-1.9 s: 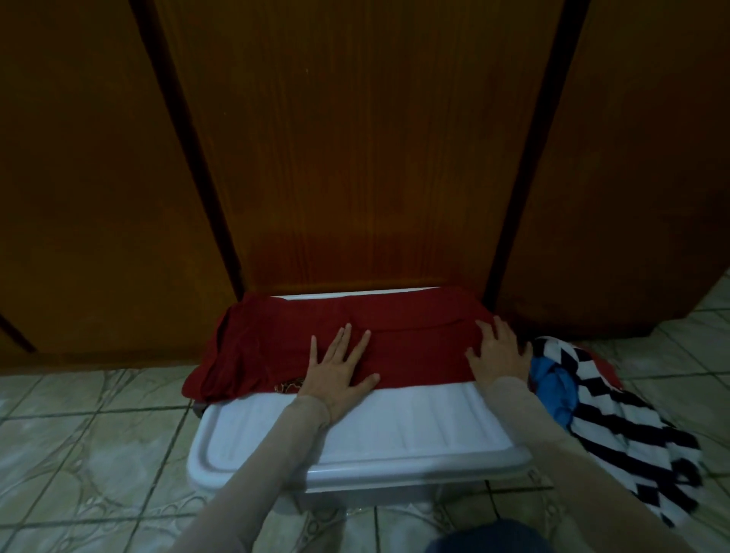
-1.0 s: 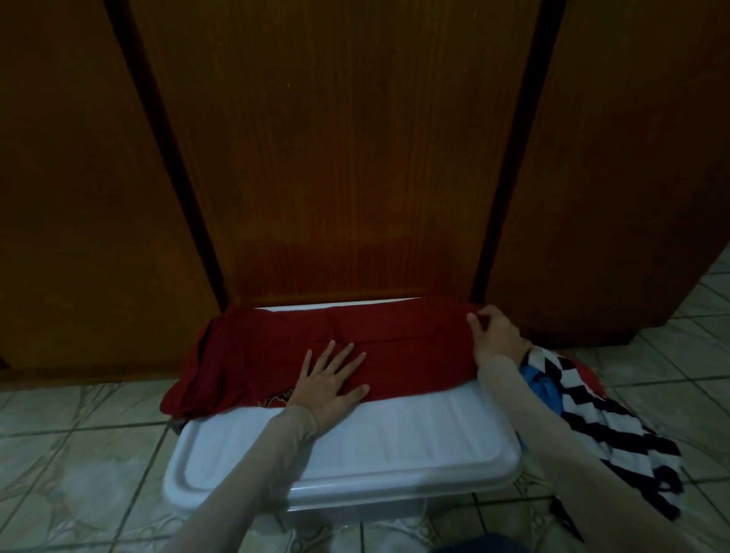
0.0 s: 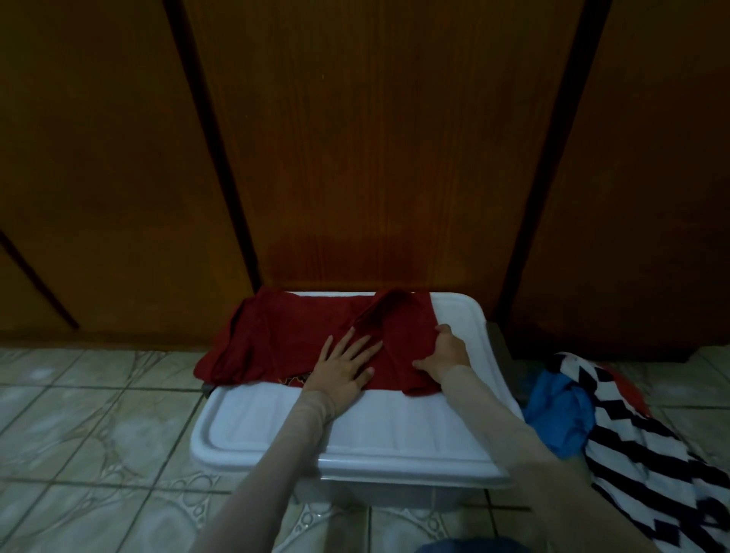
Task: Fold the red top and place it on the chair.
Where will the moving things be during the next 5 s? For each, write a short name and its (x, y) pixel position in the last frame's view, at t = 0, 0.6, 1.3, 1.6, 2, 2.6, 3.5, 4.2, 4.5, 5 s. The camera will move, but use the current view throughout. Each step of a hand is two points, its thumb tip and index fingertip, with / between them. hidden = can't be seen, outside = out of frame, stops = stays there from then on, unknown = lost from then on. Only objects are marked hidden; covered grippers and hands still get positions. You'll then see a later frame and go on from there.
red polo shirt: (325, 336) (328, 336) (309, 326) (306, 324) (304, 338) (328, 347) (352, 346) (348, 361) (358, 364) (358, 366)
left hand: (372, 366)/(381, 335) (370, 367)/(366, 319) (273, 283)/(286, 288) (244, 289)/(231, 291) (226, 320)/(216, 321) (313, 366)/(313, 332) (361, 363)/(355, 335) (344, 342)/(342, 314) (322, 325)/(323, 303) (291, 378)/(311, 339)
right hand: (411, 362)/(435, 327) (369, 339)/(377, 325) (281, 293)/(285, 283) (233, 309)/(238, 306) (327, 317)/(340, 300) (390, 333)/(394, 312) (365, 357)/(366, 330) (353, 339)/(359, 314) (380, 327)/(385, 303) (436, 365)/(399, 332)

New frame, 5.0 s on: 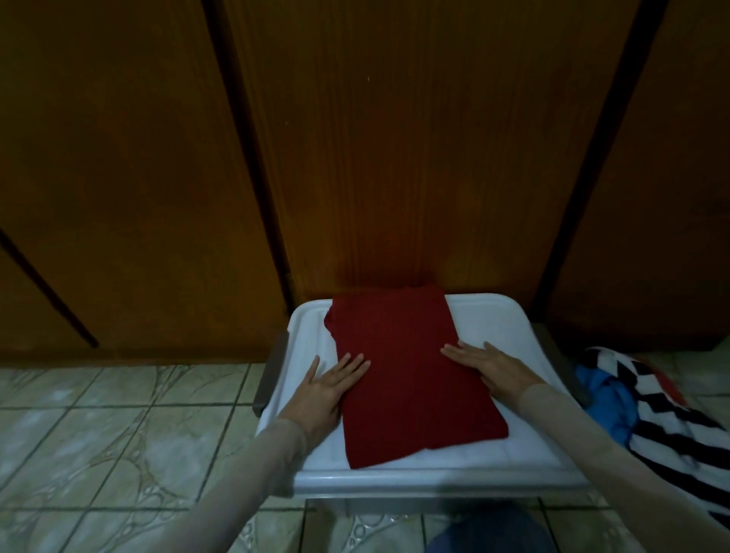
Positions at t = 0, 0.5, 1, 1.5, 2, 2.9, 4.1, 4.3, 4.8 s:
red polo shirt: (408, 374) (406, 377) (407, 357) (407, 359) (405, 361) (405, 358) (436, 359) (448, 365) (453, 365)
left hand: (340, 390)/(360, 350) (359, 385)/(368, 382) (345, 341)/(346, 353) (338, 332)/(326, 326) (398, 339)/(389, 314) (345, 352)/(334, 344) (421, 378)/(419, 340) (421, 379)/(430, 344) (402, 331)/(381, 336)
right hand: (485, 368)/(446, 336) (454, 428)/(443, 380) (471, 349)/(466, 369) (474, 337)/(481, 342) (416, 343)/(421, 318) (361, 399)/(366, 342) (475, 336)/(480, 340) (503, 320)/(518, 358) (486, 329)/(508, 333)

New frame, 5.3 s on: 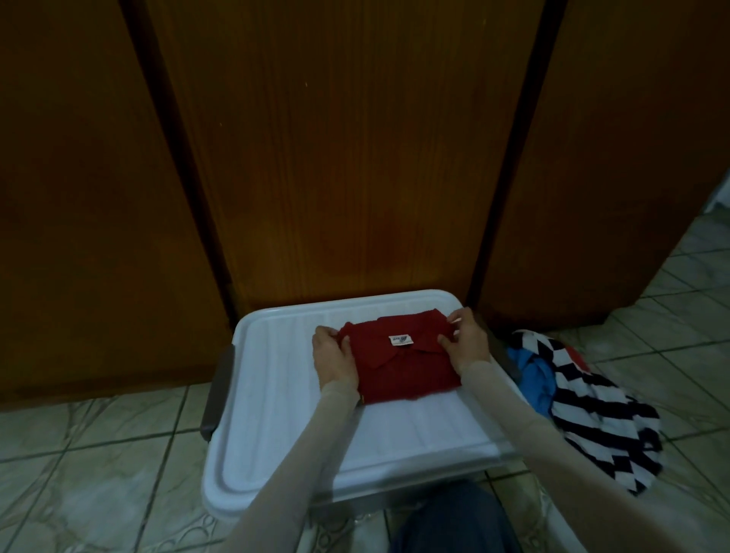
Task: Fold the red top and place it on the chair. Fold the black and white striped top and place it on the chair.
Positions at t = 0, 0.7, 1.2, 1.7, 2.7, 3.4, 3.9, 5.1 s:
red polo shirt: (401, 357) (397, 359) (424, 363) (615, 337) outside outside outside outside
black and white striped top: (600, 408) (600, 408) (600, 408) (600, 408) (600, 408) (600, 408) (626, 430) (640, 335)
left hand: (342, 335)/(342, 335) (367, 348)/(340, 329) (392, 342)/(369, 325) (598, 308)/(568, 274) outside outside (628, 381)/(620, 380) (645, 269)/(657, 262)
right hand: (442, 336)/(448, 324) (421, 337)/(442, 319) (458, 339)/(470, 321) (713, 326)/(726, 297) unknown

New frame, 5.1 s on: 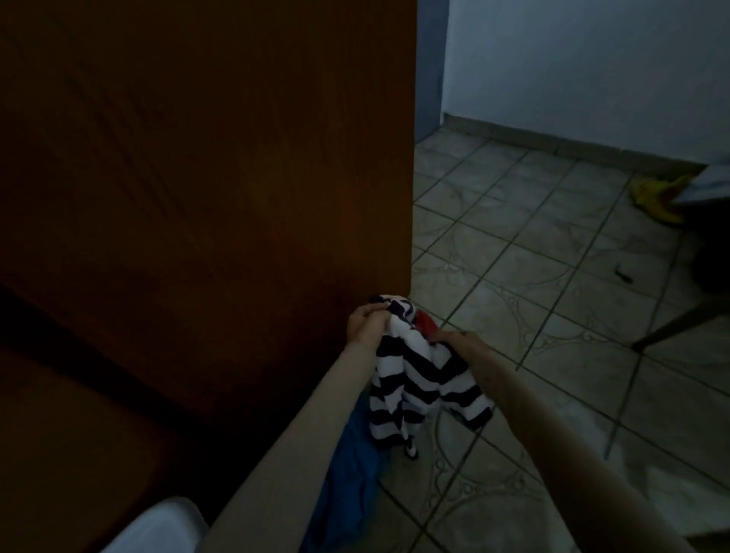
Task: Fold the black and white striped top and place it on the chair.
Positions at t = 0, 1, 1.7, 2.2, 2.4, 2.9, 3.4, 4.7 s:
black and white striped top: (416, 374) (438, 468) outside outside outside outside outside outside
left hand: (385, 323)/(392, 311) (353, 375)/(361, 324) (359, 469)/(371, 432) outside outside/(462, 532) outside/(493, 548) outside (296, 537)/(311, 525)
right hand: (425, 337)/(440, 344) (483, 392)/(478, 378) (486, 469)/(507, 475) (594, 459)/(574, 468) (639, 468)/(604, 443) (699, 466)/(704, 442) outside unknown

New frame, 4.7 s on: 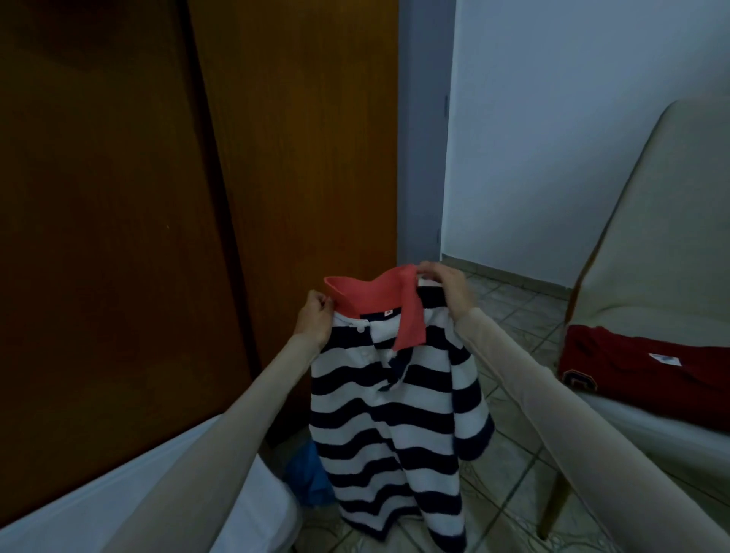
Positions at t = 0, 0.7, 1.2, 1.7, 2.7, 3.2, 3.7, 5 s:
black and white striped top: (394, 405) (349, 374) (322, 411) (280, 444) (181, 520) outside outside outside
left hand: (330, 292)/(331, 302) (328, 277)/(329, 286) (313, 266)/(312, 277) (198, 274)/(199, 285) unknown
right hand: (415, 269)/(409, 272) (410, 298)/(408, 299) (373, 342)/(377, 344) (305, 319)/(314, 326) unknown

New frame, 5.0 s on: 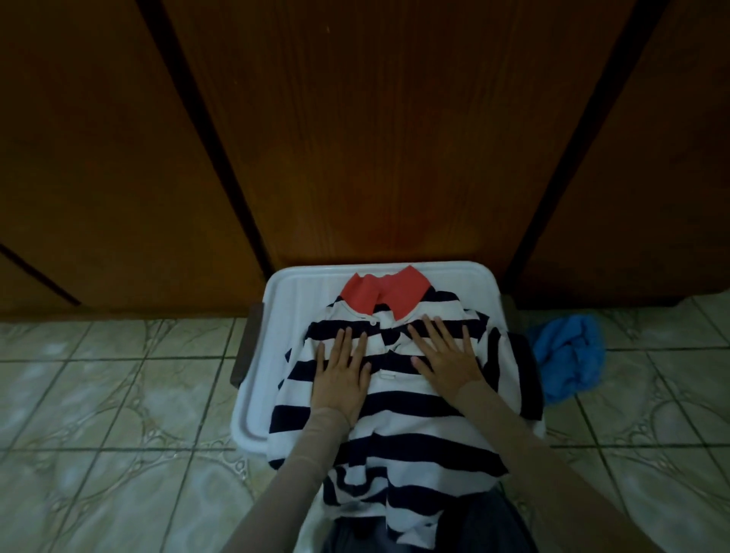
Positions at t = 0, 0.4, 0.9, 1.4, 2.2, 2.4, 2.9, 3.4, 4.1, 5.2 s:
left hand: (369, 360)/(362, 329) (365, 389)/(377, 366) (377, 349)/(376, 350) (375, 347)/(376, 354) (375, 343)/(379, 350) (374, 344)/(377, 349) (378, 343)/(381, 351) (382, 344)/(383, 353) (378, 342)/(379, 349) (356, 348)/(369, 327)
right hand: (414, 352)/(417, 348) (387, 334)/(404, 338) (389, 354)/(397, 354) (391, 352)/(396, 356) (391, 350)/(390, 352) (390, 352)/(388, 350) (385, 353)/(386, 353) (386, 355)/(392, 356) (388, 350)/(391, 355) (384, 339)/(397, 326)

